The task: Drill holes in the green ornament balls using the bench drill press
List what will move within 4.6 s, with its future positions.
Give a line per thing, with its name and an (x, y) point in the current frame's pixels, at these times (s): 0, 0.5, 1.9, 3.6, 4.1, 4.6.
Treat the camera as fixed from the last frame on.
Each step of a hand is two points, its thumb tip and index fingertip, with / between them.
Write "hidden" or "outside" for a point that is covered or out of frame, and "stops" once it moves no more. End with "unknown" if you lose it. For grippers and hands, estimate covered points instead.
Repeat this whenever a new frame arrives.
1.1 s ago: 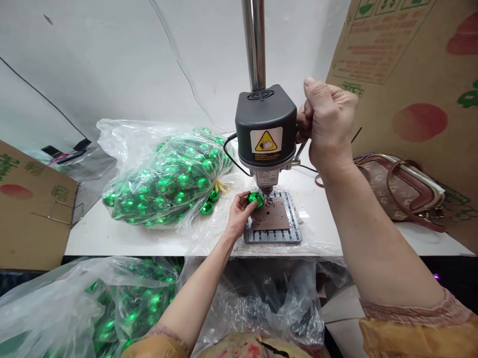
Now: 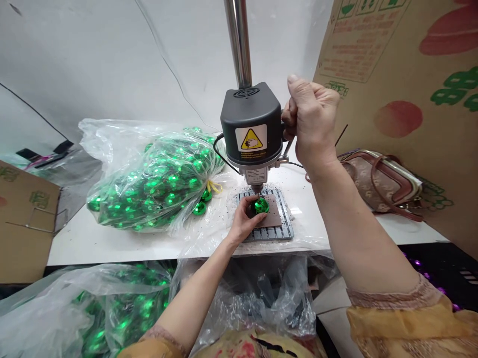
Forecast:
shiny green ornament ball: (261, 206) (260, 206) (260, 205) (242, 205) (231, 208) hidden
drill press feed lever: (289, 144) (287, 153) (285, 160) (287, 158) hidden hidden
left hand: (266, 212)/(257, 198) (267, 214)/(257, 199) (267, 214)/(258, 199) (240, 201)/(238, 194) (229, 205)/(224, 197) unknown
right hand: (286, 57)/(295, 112) (294, 82)/(303, 139) (298, 145)/(304, 181) (300, 92)/(300, 148) (310, 83)/(308, 132) (316, 77)/(311, 132)

